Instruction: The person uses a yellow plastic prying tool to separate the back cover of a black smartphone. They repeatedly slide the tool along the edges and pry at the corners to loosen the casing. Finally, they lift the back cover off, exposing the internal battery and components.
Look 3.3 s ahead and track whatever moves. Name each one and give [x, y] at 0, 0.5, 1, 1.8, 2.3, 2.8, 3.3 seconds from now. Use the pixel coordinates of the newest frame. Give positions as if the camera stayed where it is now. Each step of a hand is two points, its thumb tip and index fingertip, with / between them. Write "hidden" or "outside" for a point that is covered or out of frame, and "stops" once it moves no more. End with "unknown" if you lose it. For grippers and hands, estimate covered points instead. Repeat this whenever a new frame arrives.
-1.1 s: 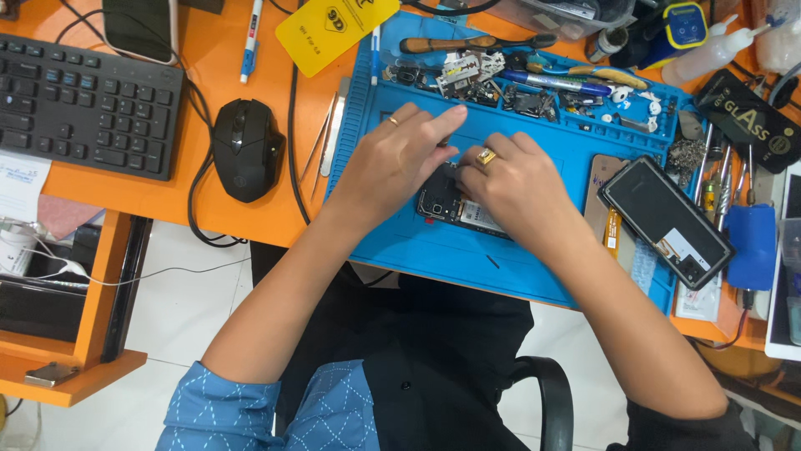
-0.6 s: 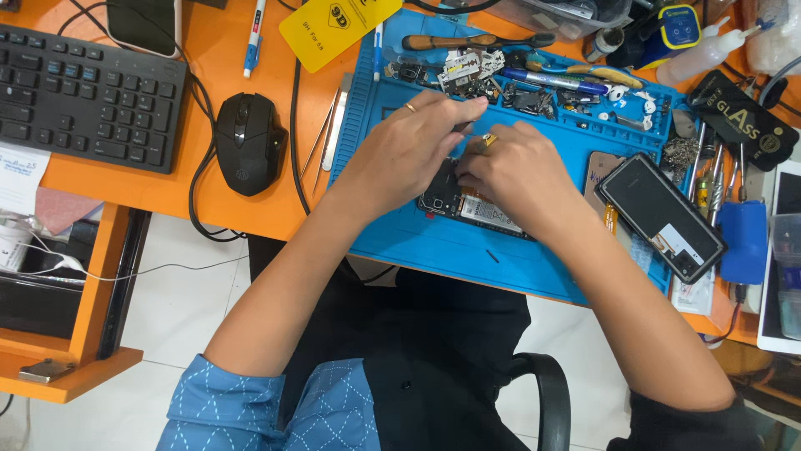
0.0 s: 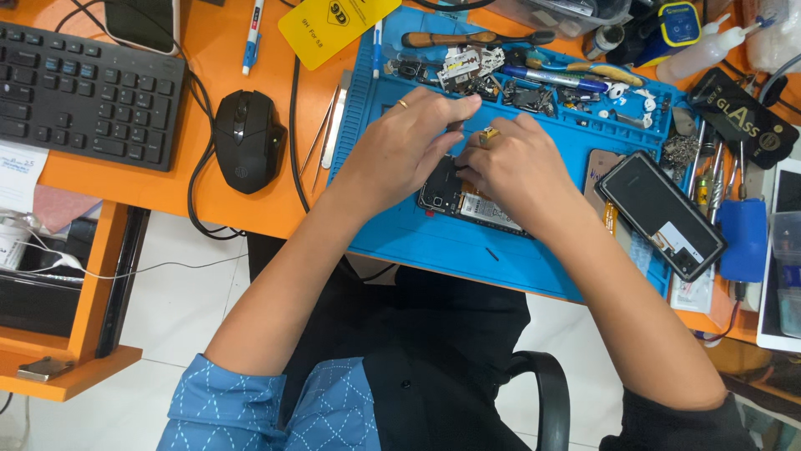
small precision screwdriver: [454, 127] [455, 127] [455, 127] [451, 136] [426, 123] [406, 119] [395, 116]
left hand: [459, 136]/[475, 111] [468, 136]/[481, 128] [453, 133]/[478, 110] [447, 149]/[463, 111] [432, 140]/[429, 94] [413, 134]/[401, 90] [405, 132]/[389, 92]
right hand: [467, 172]/[472, 166] [473, 168]/[476, 173] [469, 160]/[474, 151] [466, 244]/[465, 232] [438, 156]/[440, 151] [444, 147]/[445, 147] [440, 149]/[450, 133]

